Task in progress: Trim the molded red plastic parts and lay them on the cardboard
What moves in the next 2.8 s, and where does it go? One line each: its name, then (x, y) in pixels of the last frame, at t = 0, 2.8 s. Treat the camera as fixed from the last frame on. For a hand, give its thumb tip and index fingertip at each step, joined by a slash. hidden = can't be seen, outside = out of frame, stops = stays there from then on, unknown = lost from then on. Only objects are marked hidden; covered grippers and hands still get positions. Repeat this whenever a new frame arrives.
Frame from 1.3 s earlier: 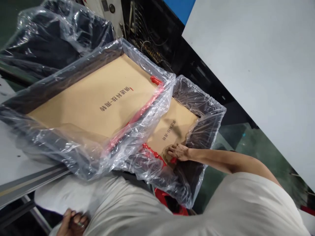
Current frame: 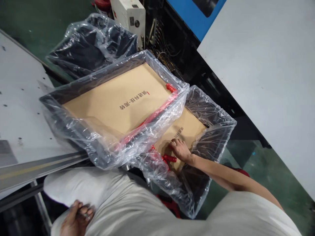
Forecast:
right hand: (169, 153)/(168, 147) (174, 147)/(175, 140)

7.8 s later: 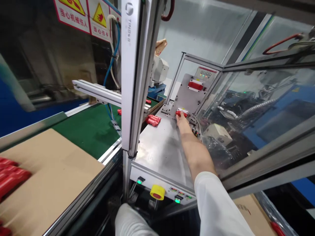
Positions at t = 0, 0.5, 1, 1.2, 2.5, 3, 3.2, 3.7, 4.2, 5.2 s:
red molded plastic part: hidden hidden hidden hidden hidden hidden (82, 128) outside outside outside
small metal cutters: hidden hidden (127, 205) (129, 187) hidden hidden hidden outside outside outside
right hand: (184, 112)/(182, 113) (183, 110)/(181, 109) (174, 145)/(169, 145) (176, 209)/(173, 201) unknown

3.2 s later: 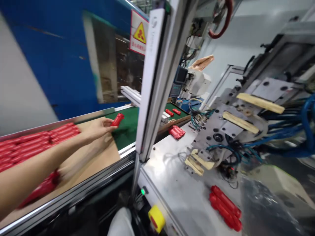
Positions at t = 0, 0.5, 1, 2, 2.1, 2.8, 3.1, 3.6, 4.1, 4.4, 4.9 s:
red molded plastic part: (117, 121) outside outside outside outside outside outside outside outside outside outside
left hand: (114, 124)/(112, 125) outside outside outside outside outside outside outside outside outside outside

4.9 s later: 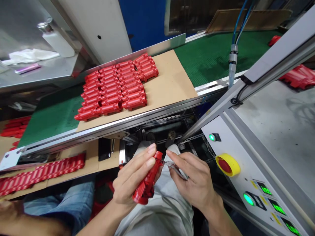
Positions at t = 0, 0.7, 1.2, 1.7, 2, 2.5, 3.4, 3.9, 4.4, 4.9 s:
red molded plastic part: (149, 178) (152, 177) (153, 175) (152, 177) (153, 179) (152, 177) (158, 175) stops
small metal cutters: (175, 168) (176, 168) (179, 165) (178, 167) (180, 168) (190, 165) (174, 177) stops
left hand: (158, 165)/(154, 158) (161, 165)/(158, 158) (162, 161)/(158, 154) (162, 163)/(159, 155) (163, 165)/(161, 156) (165, 167)/(163, 157) (160, 170)/(162, 174) (156, 174)/(158, 177) (156, 171)/(159, 173) (158, 172)/(160, 175)
right hand: (174, 165)/(166, 153) (174, 165)/(168, 154) (173, 164)/(168, 154) (178, 163)/(172, 152) (180, 164)/(172, 153) (182, 165)/(178, 152) (164, 177)/(160, 174) (161, 176)/(159, 175) (163, 173)/(158, 171) (163, 173)/(158, 170)

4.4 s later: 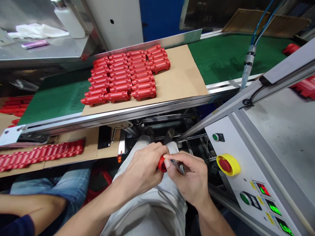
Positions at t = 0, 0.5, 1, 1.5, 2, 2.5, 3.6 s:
small metal cutters: (178, 166) (179, 166) (184, 165) (178, 169) (178, 167) (196, 160) (180, 161)
left hand: (160, 162)/(163, 164) (162, 163)/(164, 166) (160, 164)/(165, 164) (160, 165)/(165, 164) (161, 164)/(167, 164) (159, 171)/(165, 168) (161, 174)/(163, 171)
right hand: (168, 163)/(164, 161) (169, 164)/(165, 160) (178, 165)/(173, 152) (178, 164)/(174, 150) (178, 162)/(176, 148) (186, 159)/(182, 149) (180, 156)/(178, 143)

